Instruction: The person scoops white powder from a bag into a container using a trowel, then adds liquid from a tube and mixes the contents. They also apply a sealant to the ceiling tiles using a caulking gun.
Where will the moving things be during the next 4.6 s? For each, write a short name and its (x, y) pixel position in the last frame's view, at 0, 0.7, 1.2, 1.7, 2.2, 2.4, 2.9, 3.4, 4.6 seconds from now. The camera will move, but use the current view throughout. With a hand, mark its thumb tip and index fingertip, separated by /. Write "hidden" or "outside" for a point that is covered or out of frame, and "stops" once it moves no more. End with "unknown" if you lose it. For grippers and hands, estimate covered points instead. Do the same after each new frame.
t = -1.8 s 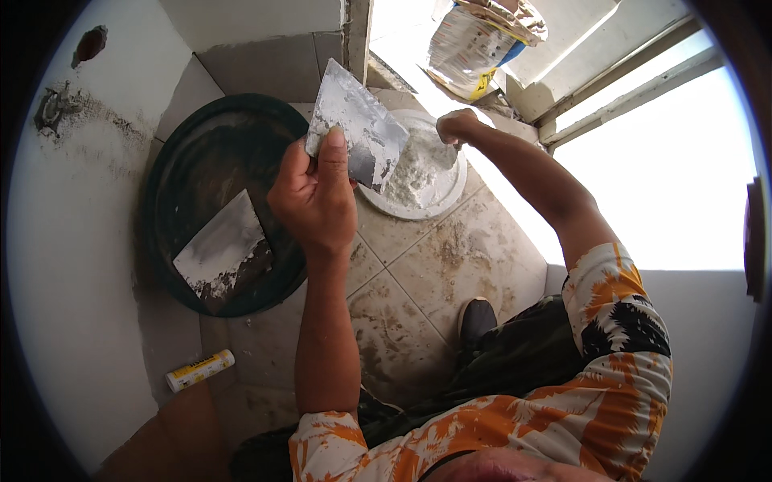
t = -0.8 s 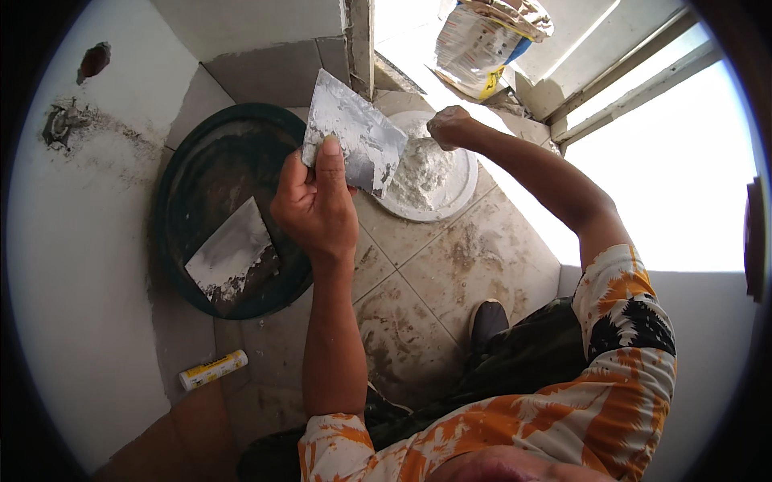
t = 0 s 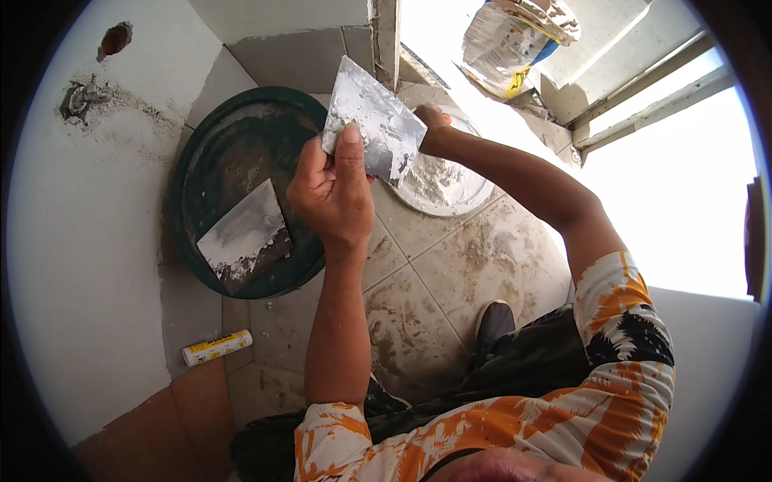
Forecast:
small putty knife with wooden handle: (440, 147) (424, 153) (448, 156) (437, 168) (414, 164) (416, 167) (441, 174) (436, 175) (460, 169)
right hand: (419, 138)/(418, 133) (435, 150)/(432, 147) (463, 151)/(465, 153) (459, 156)/(458, 156) (427, 155)/(427, 153) (426, 169)/(429, 166) (458, 160)/(451, 161) (448, 171)/(447, 168) (481, 164)/(477, 162)

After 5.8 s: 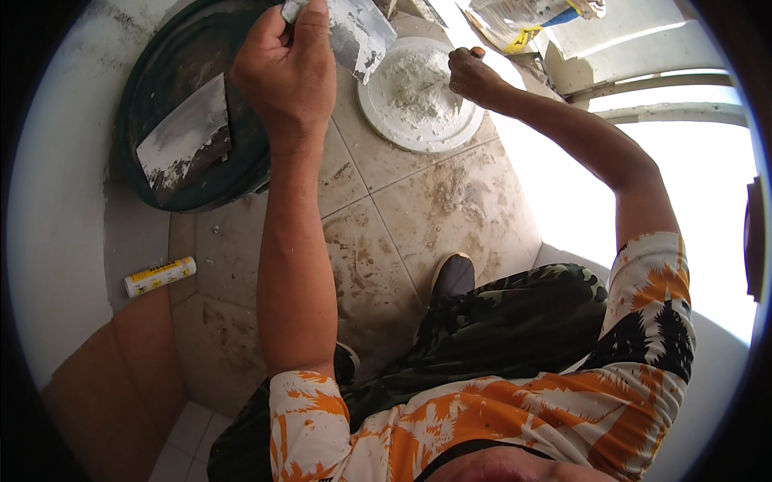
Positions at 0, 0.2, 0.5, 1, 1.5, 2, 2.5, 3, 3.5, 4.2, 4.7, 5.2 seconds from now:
small putty knife with wooden handle: (444, 87) (462, 93) (474, 98) (461, 83) (435, 79) (427, 87) (446, 72) (446, 64) (453, 68) (427, 89) (438, 98) (450, 92)
right hand: (476, 80)/(477, 77) (491, 87)/(492, 83) (494, 90)/(494, 87) (471, 74)/(471, 69) (450, 78)/(452, 76) (433, 78)/(432, 74) (457, 58)/(448, 51) (442, 52)/(450, 50) (472, 65)/(468, 59) (445, 81)/(445, 80) (452, 91)/(453, 93) (464, 88)/(464, 90)

